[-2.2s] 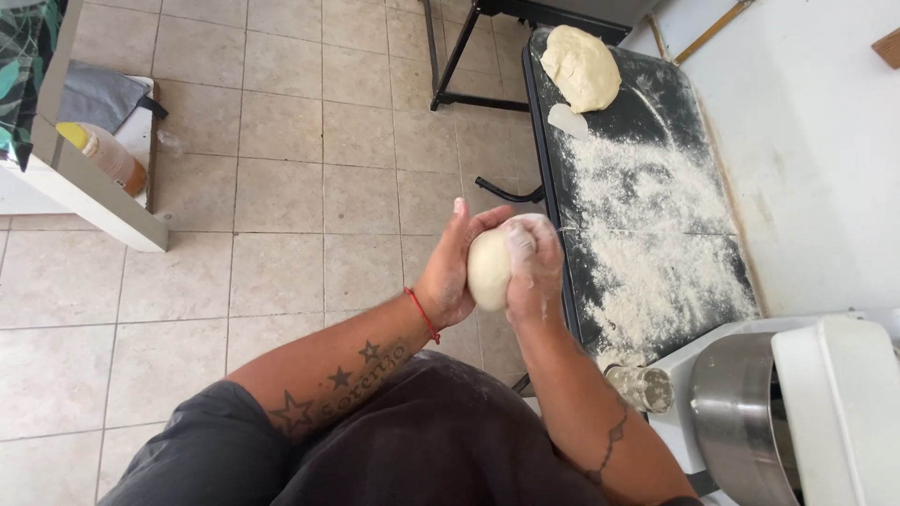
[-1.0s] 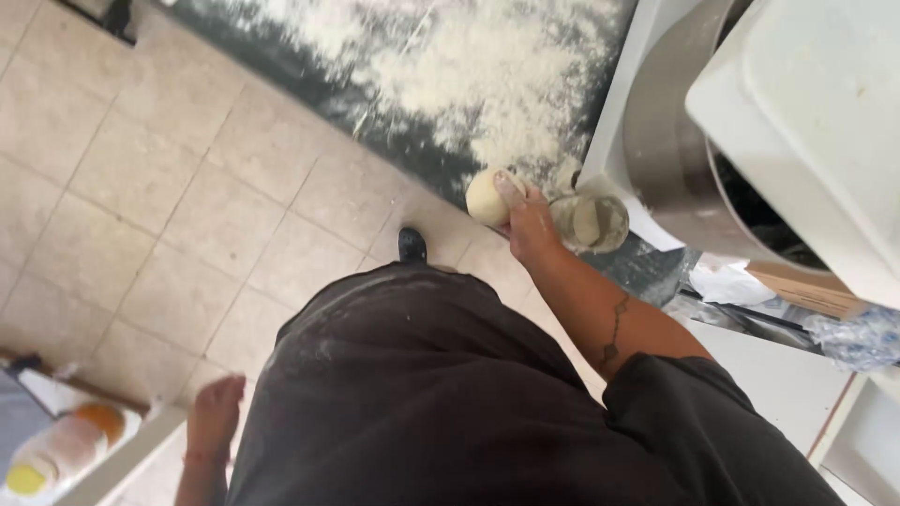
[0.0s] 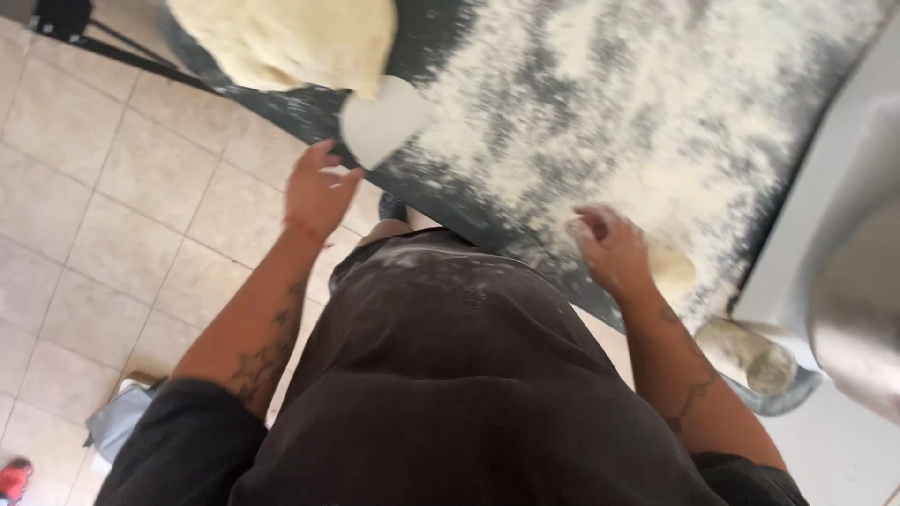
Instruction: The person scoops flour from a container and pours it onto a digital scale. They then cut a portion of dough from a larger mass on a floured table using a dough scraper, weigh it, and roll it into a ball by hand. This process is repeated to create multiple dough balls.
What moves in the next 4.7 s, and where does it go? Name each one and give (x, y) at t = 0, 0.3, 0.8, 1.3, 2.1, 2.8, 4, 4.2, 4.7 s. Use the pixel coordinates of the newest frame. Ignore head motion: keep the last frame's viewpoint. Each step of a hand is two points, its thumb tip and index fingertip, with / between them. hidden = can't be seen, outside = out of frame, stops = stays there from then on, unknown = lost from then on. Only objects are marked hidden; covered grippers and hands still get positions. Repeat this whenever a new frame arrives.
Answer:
small dough portion: hidden hidden hidden hidden hidden (326, 116) (276, 164) (256, 151) (364, 164)
white plastic dough scraper: (382, 121) (375, 119) (367, 112) (341, 11) (343, 65) (313, 65) (357, 106) (352, 119) (355, 102)
left hand: (357, 180)/(332, 152) (365, 173)/(338, 128) (360, 131)/(360, 131) (327, 130)/(332, 137) (340, 97)/(306, 94) (323, 129)/(305, 112) (268, 170)/(259, 150) (240, 167)/(240, 123) (359, 159)/(361, 123)
right hand: (572, 227)/(575, 209) (406, 141)/(423, 106) (392, 117)/(402, 112) (385, 21)/(382, 23) (361, 89)/(382, 78) (348, 83)/(360, 60) (393, 103)/(415, 96) (399, 117)/(415, 111) (527, 291)/(529, 284)

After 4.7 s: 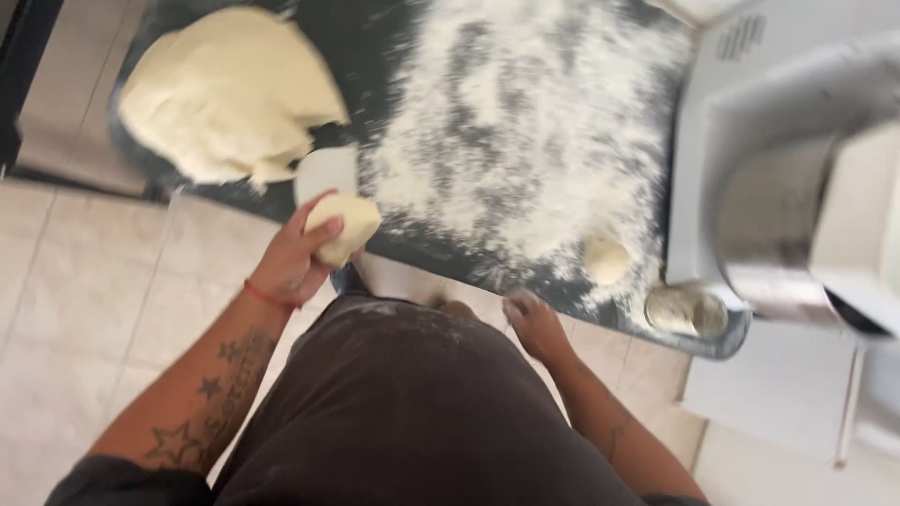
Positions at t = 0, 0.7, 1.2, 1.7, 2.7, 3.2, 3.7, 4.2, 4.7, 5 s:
small dough portion: (343, 226) (733, 465) outside outside outside outside outside outside (851, 460) outside
left hand: (340, 222)/(332, 193) (740, 471)/(746, 423) (824, 409)/(811, 395) (868, 369)/(854, 356) unknown
right hand: (502, 307)/(501, 302) outside/(716, 478) outside outside outside outside outside outside (899, 473)/(872, 455) outside

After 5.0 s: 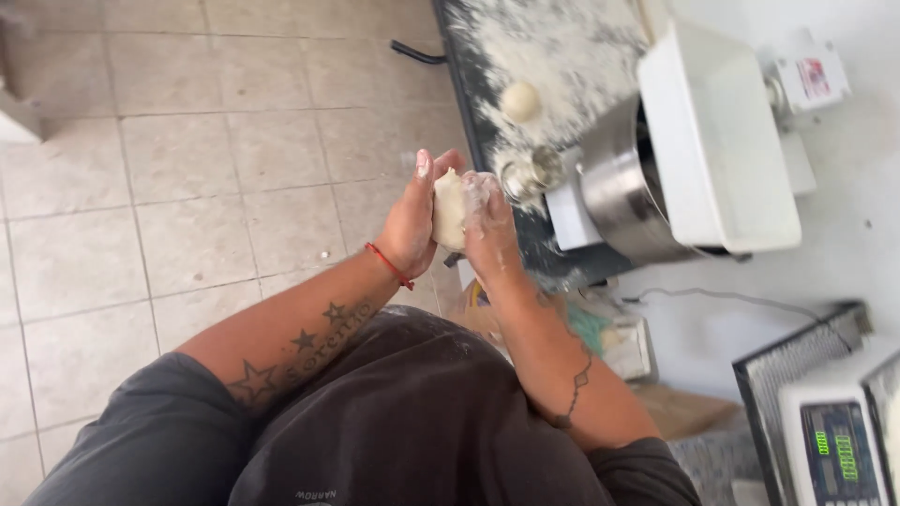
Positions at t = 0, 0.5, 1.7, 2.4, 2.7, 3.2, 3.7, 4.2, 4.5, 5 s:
small dough portion: (451, 209) (372, 143) (415, 18) outside outside outside outside outside outside outside
left hand: (422, 157)/(461, 157) (354, 116)/(364, 126) outside outside outside outside outside outside outside outside
right hand: (466, 189)/(466, 178) (404, 126)/(392, 102) outside outside outside outside outside outside outside outside

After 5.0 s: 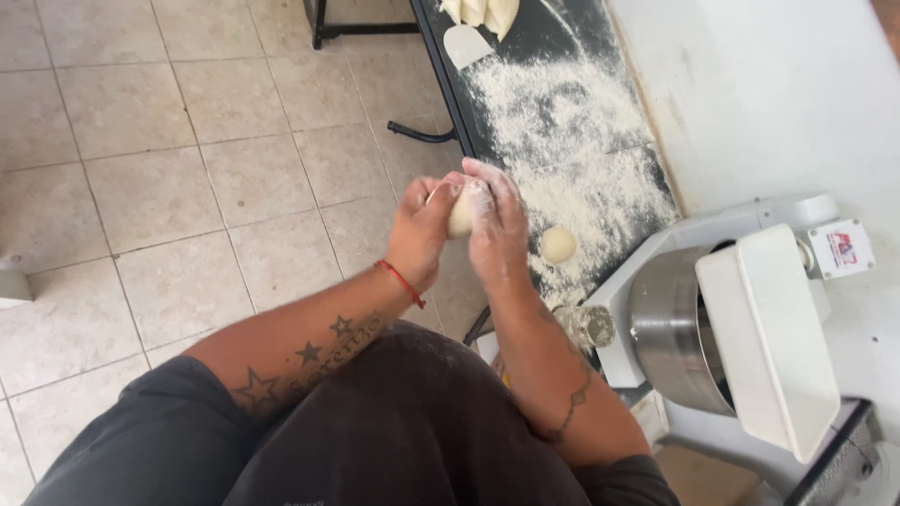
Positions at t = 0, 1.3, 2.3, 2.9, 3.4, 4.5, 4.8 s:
small dough portion: (463, 205) (454, 186) (433, 207) (445, 209) (441, 192) (596, 226) (585, 224)
left hand: (452, 176)/(454, 188) (426, 169)/(445, 177) (392, 158)/(437, 149) (438, 171)/(443, 172) (407, 165)/(443, 163) (340, 169)/(324, 182) (397, 127)/(381, 124)
right hand: (482, 177)/(469, 159) (469, 163)/(467, 153) (447, 179)/(429, 181) (447, 180)/(429, 173) (456, 173)/(444, 153) (595, 212)/(603, 223) (583, 219)/(591, 220)

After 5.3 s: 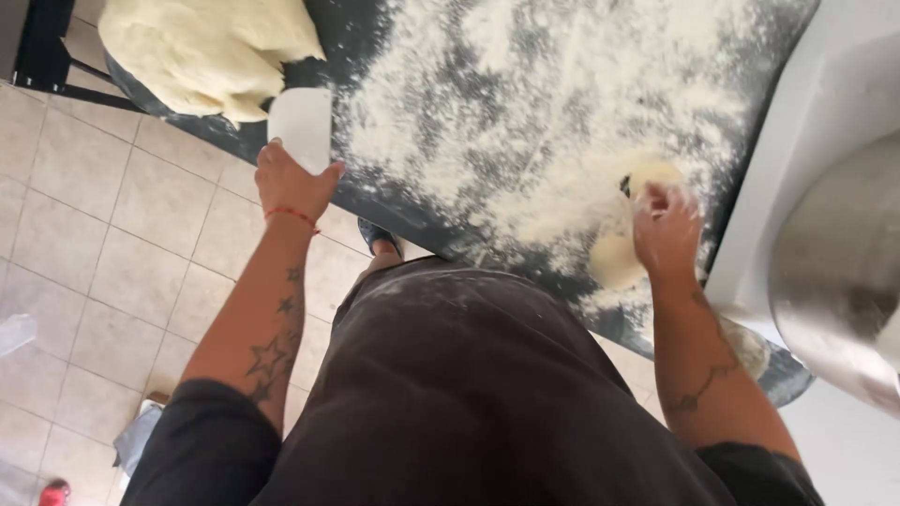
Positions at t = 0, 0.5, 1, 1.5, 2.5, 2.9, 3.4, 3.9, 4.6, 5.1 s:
irregular dough piece: hidden hidden hidden hidden hidden (203, 105) (194, 125) (187, 156) (200, 156) outside
white plastic dough scraper: (301, 128) (333, 137) (245, 69) (259, 48) (237, 70) (232, 87) (230, 87) (177, 111) (207, 112) (280, 126)
left hand: (340, 170)/(281, 142) (322, 137)/(309, 128) (227, 146)/(232, 141) (244, 113)/(254, 116) (226, 122)/(225, 118) (220, 127)/(202, 121) (198, 140)/(198, 129) (179, 155)/(188, 140) (188, 156)/(205, 136) outside
right hand: (640, 197)/(653, 189) (363, 184)/(374, 155) (253, 83)/(265, 62) (262, 48)/(271, 35) (247, 85)/(251, 65) (219, 99)/(246, 78) (227, 96)/(239, 72) (180, 107)/(184, 98) (206, 118)/(220, 104) (262, 123)/(286, 121)

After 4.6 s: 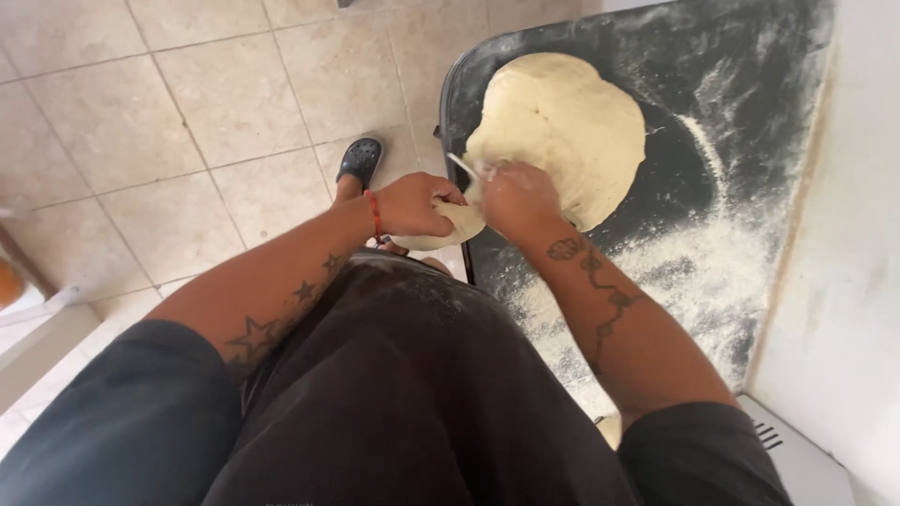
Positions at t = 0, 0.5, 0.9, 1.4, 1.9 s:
irregular dough piece: (450, 224) (320, 202) (498, 274) (599, 483) outside
white plastic dough scraper: (465, 169) (509, 247) (510, 220) stops
left hand: (451, 227)/(460, 203) (264, 185)/(334, 156) (489, 282)/(482, 239) (582, 485)/(576, 404) outside
right hand: (475, 193)/(488, 187) (516, 254)/(519, 253) (568, 325)/(556, 271) outside/(619, 481) outside

